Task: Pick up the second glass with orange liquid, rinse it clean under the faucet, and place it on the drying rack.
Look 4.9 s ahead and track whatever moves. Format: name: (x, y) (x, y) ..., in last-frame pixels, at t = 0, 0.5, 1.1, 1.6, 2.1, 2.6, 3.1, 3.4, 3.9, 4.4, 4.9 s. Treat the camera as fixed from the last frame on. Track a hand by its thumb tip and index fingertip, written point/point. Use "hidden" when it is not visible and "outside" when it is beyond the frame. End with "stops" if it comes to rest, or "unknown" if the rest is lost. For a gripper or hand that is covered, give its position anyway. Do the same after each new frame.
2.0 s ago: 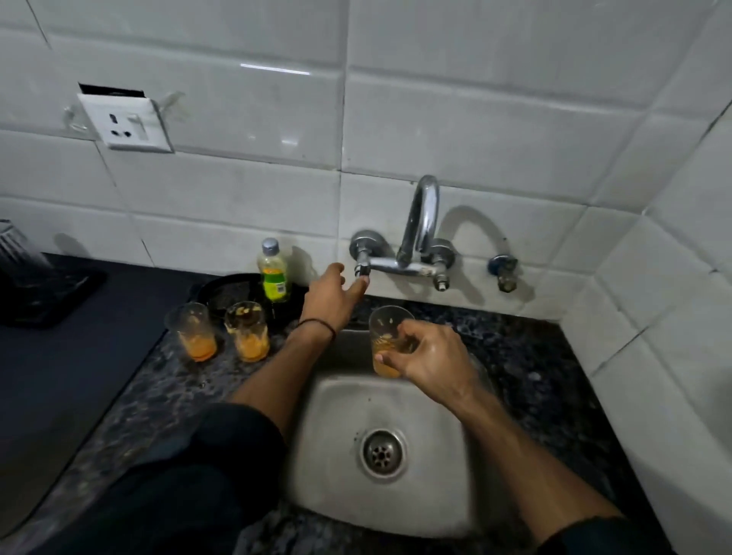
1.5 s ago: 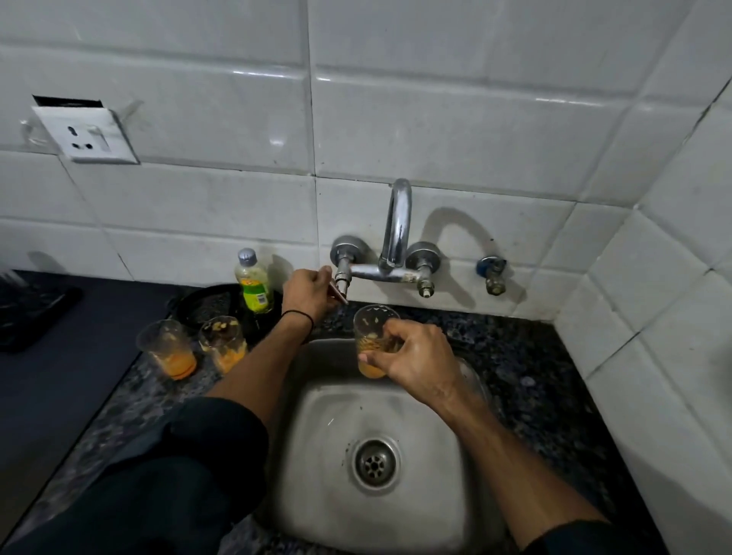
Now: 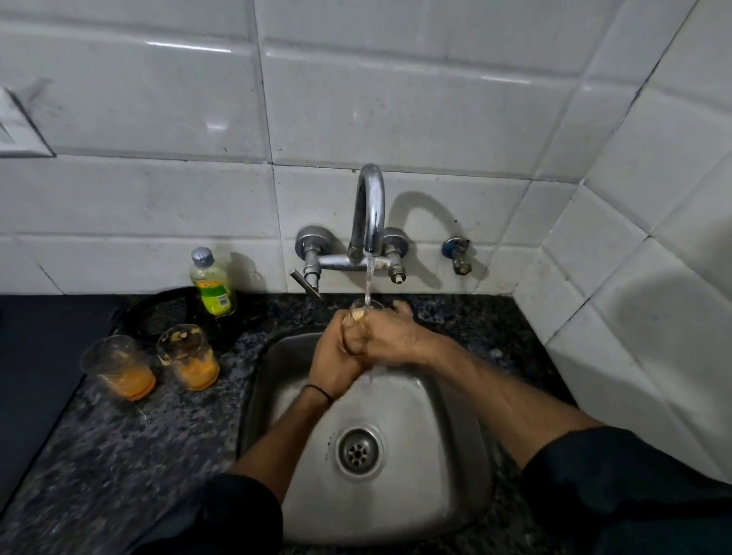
patterned clear drinking glass: (360, 327) (353, 335) (351, 339) (345, 351) (344, 356) (345, 360) (350, 359) (345, 353) (349, 356) (348, 355) (347, 362)
left hand: (381, 352)/(368, 326) (376, 363)/(378, 336) (363, 374)/(366, 346) (361, 379)/(355, 357) (364, 378)/(358, 358) (365, 378)/(358, 348) (373, 377)/(359, 352) (364, 373)/(353, 353) (364, 377)/(351, 349) (362, 378)/(362, 353) (348, 342)/(362, 344)
right hand: (365, 340)/(361, 352) (369, 354)/(362, 364) (346, 368)/(352, 381) (336, 366)/(341, 381) (329, 350)/(334, 365) (330, 347)/(339, 366) (337, 350)/(342, 365) (330, 350)/(337, 363) (335, 343)/(341, 360) (336, 351)/(337, 357) (364, 370)/(337, 362)

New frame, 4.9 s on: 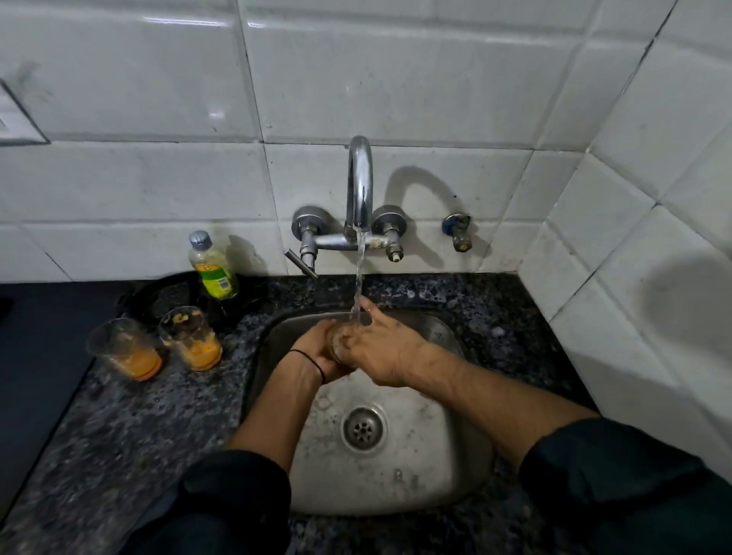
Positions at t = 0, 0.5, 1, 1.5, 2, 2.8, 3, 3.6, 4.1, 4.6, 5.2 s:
patterned clear drinking glass: (344, 341) (353, 342) (351, 337) (340, 347) (343, 346) (333, 351) (342, 344) (338, 353) (351, 345) (341, 352) (357, 335)
left hand: (346, 320)/(361, 323) (346, 328)/(366, 337) (341, 323)/(359, 327) (343, 329)/(356, 331) (343, 333)/(353, 337) (339, 336)/(346, 343) (340, 325)/(353, 338) (343, 334)/(362, 338) (344, 327)/(355, 350) (342, 333)/(355, 337) (378, 320)/(366, 314)
right hand: (361, 348)/(334, 341) (351, 369)/(336, 354) (345, 350)/(342, 346) (327, 351)/(337, 357) (335, 349)/(337, 354) (328, 353)/(326, 363) (353, 361)/(336, 361) (333, 356)/(325, 350) (352, 374)/(334, 365) (332, 366)/(324, 363) (367, 333)/(348, 334)

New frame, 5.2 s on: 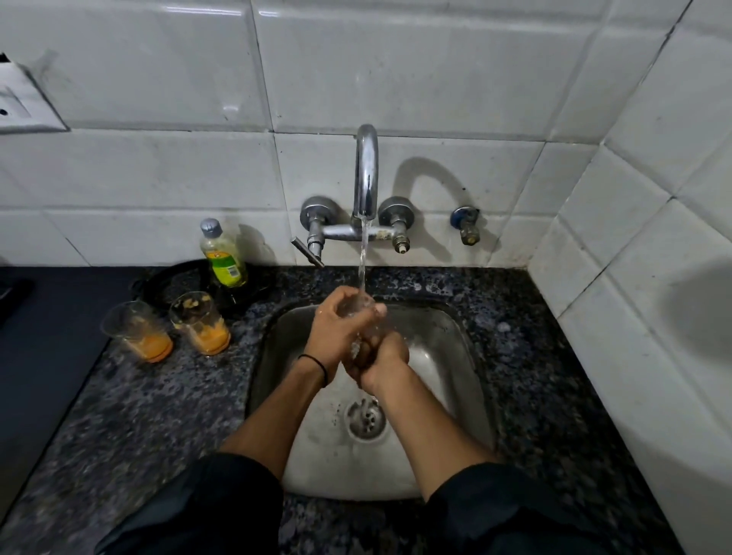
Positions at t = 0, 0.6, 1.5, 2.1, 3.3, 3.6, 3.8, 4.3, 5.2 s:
patterned clear drinking glass: (360, 324) (360, 337) (354, 355) (350, 360) (340, 326) (356, 333) (347, 329) (351, 344) (347, 341)
left hand: (381, 309)/(370, 303) (351, 303)/(365, 322) (377, 362)/(356, 335) (373, 365)/(372, 347) (330, 310)/(355, 317) (347, 313)/(362, 316) (342, 309)/(345, 319) (352, 318)/(372, 331) (343, 328)/(348, 334)
right hand: (371, 323)/(352, 323) (372, 358)/(359, 349) (339, 311)/(339, 331) (344, 303)/(350, 334) (350, 351)/(318, 337) (365, 355)/(340, 334) (342, 359)/(328, 346) (363, 360)/(342, 350) (331, 358)/(327, 353)

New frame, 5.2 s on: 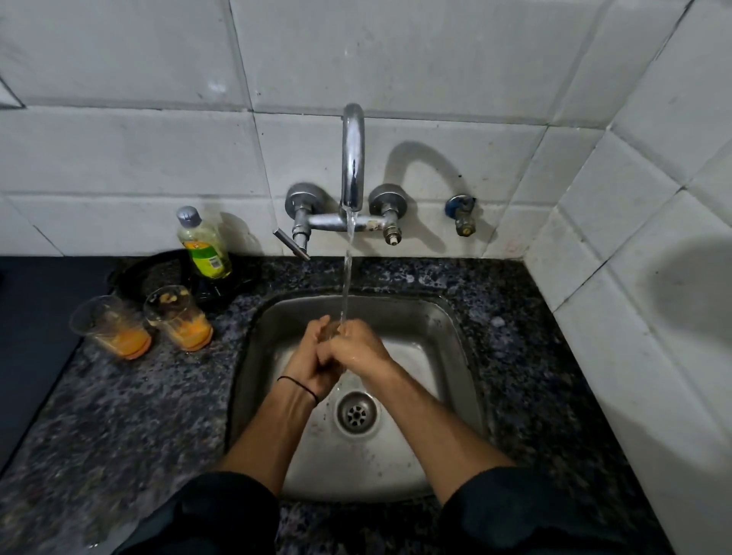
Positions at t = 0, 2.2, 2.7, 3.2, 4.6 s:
patterned clear drinking glass: (334, 338) (335, 340) (329, 355) (354, 337) (350, 315)
left hand: (330, 323)/(335, 330) (316, 309)/(351, 314) (313, 335)/(326, 344) (346, 294)/(360, 313) (343, 311)/(345, 292)

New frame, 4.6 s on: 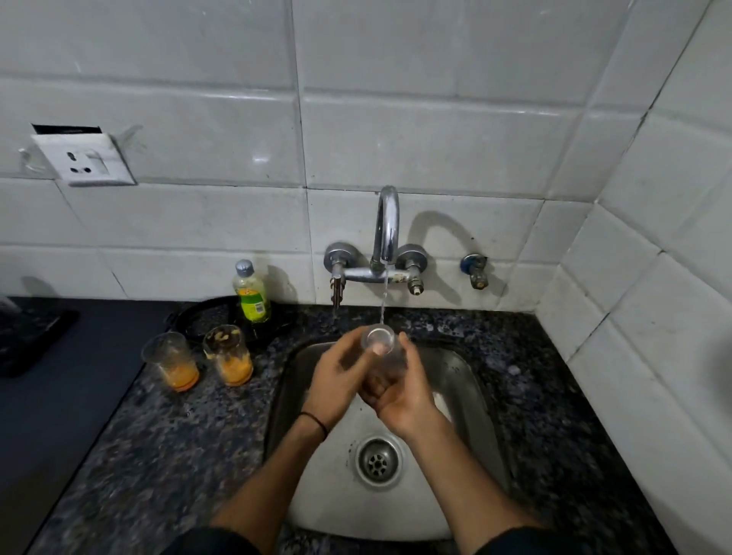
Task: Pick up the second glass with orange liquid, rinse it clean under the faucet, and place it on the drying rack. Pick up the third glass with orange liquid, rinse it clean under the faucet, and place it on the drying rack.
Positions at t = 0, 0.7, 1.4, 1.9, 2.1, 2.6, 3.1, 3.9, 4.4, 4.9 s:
patterned clear drinking glass: (382, 351) (383, 384) (178, 373) outside outside outside outside outside outside hidden
drinking glass with pulp stains: (229, 355) (229, 355) hidden hidden hidden hidden hidden (220, 352) (233, 362) (349, 361)
left hand: (378, 347)/(379, 331) (394, 378)/(394, 354) (99, 351)/(122, 353) outside outside outside outside (136, 409)/(129, 385) (132, 406)/(133, 392) (297, 340)/(300, 330)
right hand: (394, 335)/(366, 349) (386, 418)/(396, 373) (179, 363)/(172, 370) outside outside outside outside (185, 385)/(197, 349) (215, 374)/(225, 368) (343, 377)/(340, 360)

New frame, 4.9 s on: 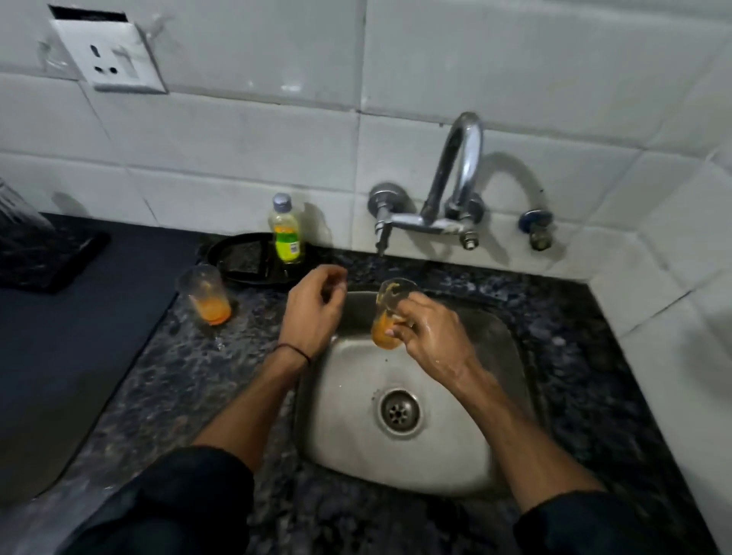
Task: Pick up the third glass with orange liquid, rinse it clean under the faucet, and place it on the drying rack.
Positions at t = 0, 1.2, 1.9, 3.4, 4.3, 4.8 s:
drinking glass with pulp stains: (392, 314) (402, 312) (401, 331) (411, 327) (402, 329) (412, 330)
left hand: (341, 286)/(344, 276) (411, 296)/(424, 301) (405, 298)/(425, 320) (408, 303)/(419, 320) (399, 306)/(420, 321) (406, 308)/(415, 323)
right hand: (388, 331)/(386, 313) (425, 343)/(405, 314) (413, 348)/(390, 336) (414, 359)/(395, 331) (418, 359)/(395, 334) (417, 362)/(405, 340)

